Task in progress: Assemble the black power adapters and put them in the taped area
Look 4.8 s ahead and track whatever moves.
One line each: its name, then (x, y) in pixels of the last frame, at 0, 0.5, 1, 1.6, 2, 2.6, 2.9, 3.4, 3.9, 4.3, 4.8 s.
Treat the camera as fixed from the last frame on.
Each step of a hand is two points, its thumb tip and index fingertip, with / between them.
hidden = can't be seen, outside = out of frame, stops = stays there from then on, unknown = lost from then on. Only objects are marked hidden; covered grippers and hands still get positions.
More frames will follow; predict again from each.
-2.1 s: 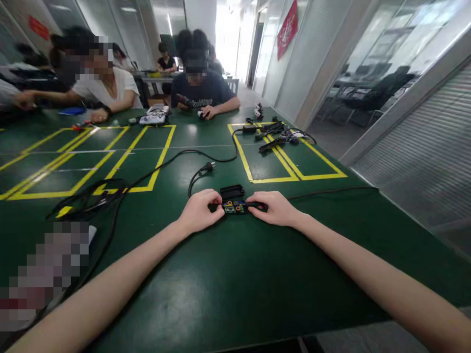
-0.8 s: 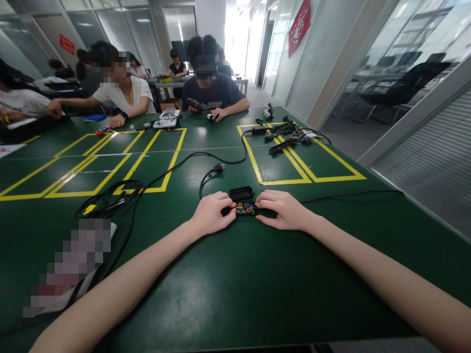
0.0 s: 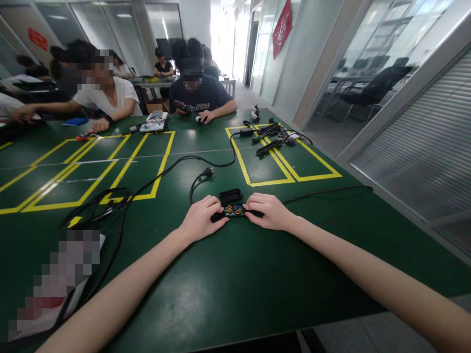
black adapter top cover: (231, 196) (231, 198) (233, 198) (233, 199) (233, 198) (234, 199) (234, 199) (234, 201) (235, 210) stops
left hand: (224, 220)/(218, 220) (226, 221)/(224, 206) (226, 221)/(224, 206) (226, 221)/(224, 205) (226, 221)/(224, 205) (227, 220)/(224, 205) (226, 220)/(223, 206) (226, 221)/(222, 198) (227, 221)/(225, 204) (228, 220)/(225, 209) (230, 217)/(225, 210)
right hand: (244, 215)/(243, 217) (239, 206)/(232, 200) (241, 205)/(235, 195) (241, 205)/(236, 195) (242, 202)/(237, 195) (242, 200)/(237, 196) (243, 199)/(238, 195) (245, 194)/(238, 195) (245, 195)/(238, 196) (243, 200)/(239, 200) (237, 216)/(232, 209)

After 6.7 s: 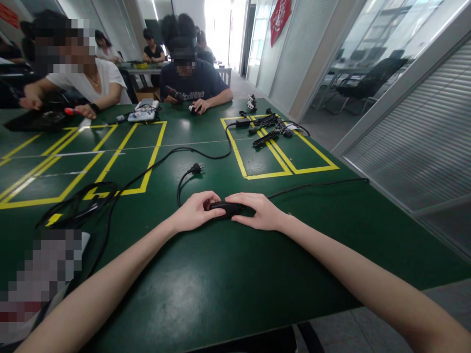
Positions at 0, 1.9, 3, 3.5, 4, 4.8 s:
adapter circuit board with black power cord: (226, 210) (309, 161) (310, 168) (315, 165) (288, 182) (227, 220)
black adapter top cover: (226, 207) (309, 159) (312, 160) hidden hidden hidden
black adapter bottom shell: (226, 215) hidden (307, 172) hidden hidden (225, 232)
left hand: (225, 213)/(219, 211) (219, 212)/(223, 208) (219, 212)/(223, 208) (219, 212)/(223, 208) (219, 212)/(222, 208) (230, 234)/(218, 223)
right hand: (231, 219)/(222, 205) (296, 167)/(301, 159) (315, 162)/(314, 163) (303, 170)/(314, 161) unknown

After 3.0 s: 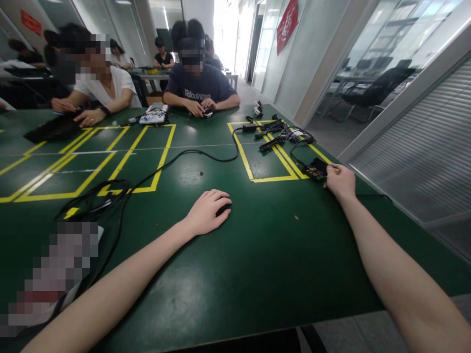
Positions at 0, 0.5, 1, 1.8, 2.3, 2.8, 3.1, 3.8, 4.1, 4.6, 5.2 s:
adapter circuit board with black power cord: (316, 173) (322, 170) (296, 185) (235, 220) (236, 212) (236, 213) (235, 212) (233, 211) (233, 208) (235, 222) (232, 214)
black adapter top cover: (319, 165) hidden hidden hidden (234, 196) stops
black adapter bottom shell: (313, 176) hidden hidden (238, 228) (238, 228) (238, 228) (238, 228) (238, 228) (238, 228) (238, 228) (234, 218)
left hand: (227, 212)/(230, 209) (227, 212)/(230, 209) (227, 212)/(229, 209) (238, 234)/(225, 223) (236, 227)/(235, 207) (225, 214)/(224, 216) (222, 212)/(219, 215) (220, 206)/(214, 213) (218, 193)/(208, 213) (221, 203)/(209, 221) (216, 197)/(208, 215)
right hand: (322, 167)/(321, 168) (309, 174)/(321, 166) unknown

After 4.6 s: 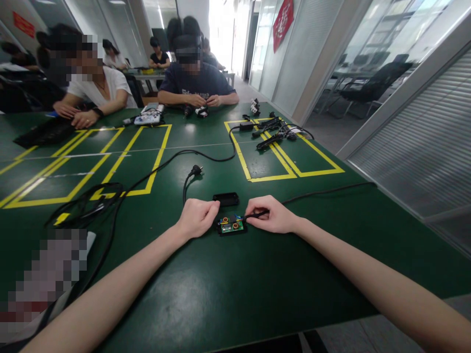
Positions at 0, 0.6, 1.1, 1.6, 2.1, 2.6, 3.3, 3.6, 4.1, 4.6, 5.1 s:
adapter circuit board with black power cord: (231, 225) (228, 215) stops
black adapter top cover: (226, 199) (226, 199) (226, 199) (226, 199) (227, 201) (227, 201) (227, 202) (227, 202) (226, 203) (228, 213) (228, 214)
black adapter bottom shell: (232, 230) (229, 220) (228, 221) (228, 220) (228, 220) (228, 220) (228, 220) (228, 220) (228, 220) (228, 220) hidden
left hand: (216, 205)/(205, 223) (212, 199)/(204, 217) (214, 201)/(207, 216) (214, 201)/(208, 213) (213, 200)/(214, 202) (215, 201)/(214, 200) (214, 198)/(213, 200) (214, 198)/(213, 201) (211, 190)/(212, 201) (212, 190)/(212, 202) (230, 224)/(217, 216)
right hand: (244, 223)/(247, 224) (240, 220)/(236, 214) (238, 224)/(237, 218) (236, 223)/(237, 219) (238, 205)/(235, 202) (236, 206)/(233, 197) (237, 206)/(233, 198) (237, 207)/(233, 198) (241, 196)/(233, 196) (245, 192)/(234, 197) (237, 219)/(231, 213)

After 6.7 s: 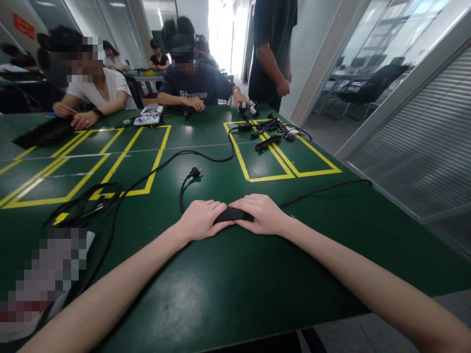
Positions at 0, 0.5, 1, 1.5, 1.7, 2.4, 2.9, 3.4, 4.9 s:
adapter circuit board with black power cord: (233, 216) (233, 216) (232, 215) (232, 215) (231, 215) (230, 210) (231, 208) (225, 209) (313, 166)
black adapter top cover: (233, 214) (233, 214) (232, 213) (232, 213) (231, 213) (230, 207) (231, 206) (225, 206) (313, 164)
left hand: (231, 224)/(222, 216) (231, 225)/(222, 216) (231, 224)/(222, 215) (230, 223)/(221, 214) (229, 223)/(222, 215) (229, 217)/(219, 214) (228, 214)/(223, 212) (229, 213)/(226, 215) (223, 215)/(226, 214)
right hand: (231, 223)/(225, 213) (231, 225)/(227, 213) (232, 223)/(227, 212) (233, 222)/(228, 210) (233, 224)/(228, 210) (234, 219)/(226, 203) (235, 214)/(227, 205) (233, 223)/(222, 206) (303, 173)/(310, 164)

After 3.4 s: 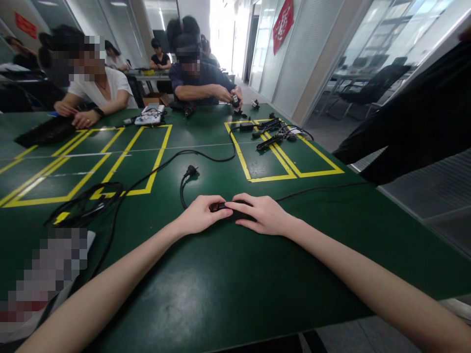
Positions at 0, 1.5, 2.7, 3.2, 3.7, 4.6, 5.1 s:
adapter circuit board with black power cord: (227, 209) (315, 167) (318, 168) (316, 171) (233, 220) (233, 212) (233, 208)
black adapter top cover: (227, 206) (315, 165) hidden hidden hidden (230, 196) (230, 196)
black adapter bottom shell: hidden hidden (307, 169) (303, 170) (234, 230) stops
left hand: (231, 213)/(227, 215) (224, 215)/(227, 214) (224, 215)/(227, 214) (224, 215)/(228, 214) (231, 231)/(231, 215) (228, 220)/(229, 212) (220, 209)/(221, 206)
right hand: (235, 223)/(223, 206) (305, 173)/(312, 164) (307, 173)/(325, 155) (302, 175)/(307, 171) (233, 231)/(226, 220) (235, 224)/(228, 207) (235, 217)/(228, 204)

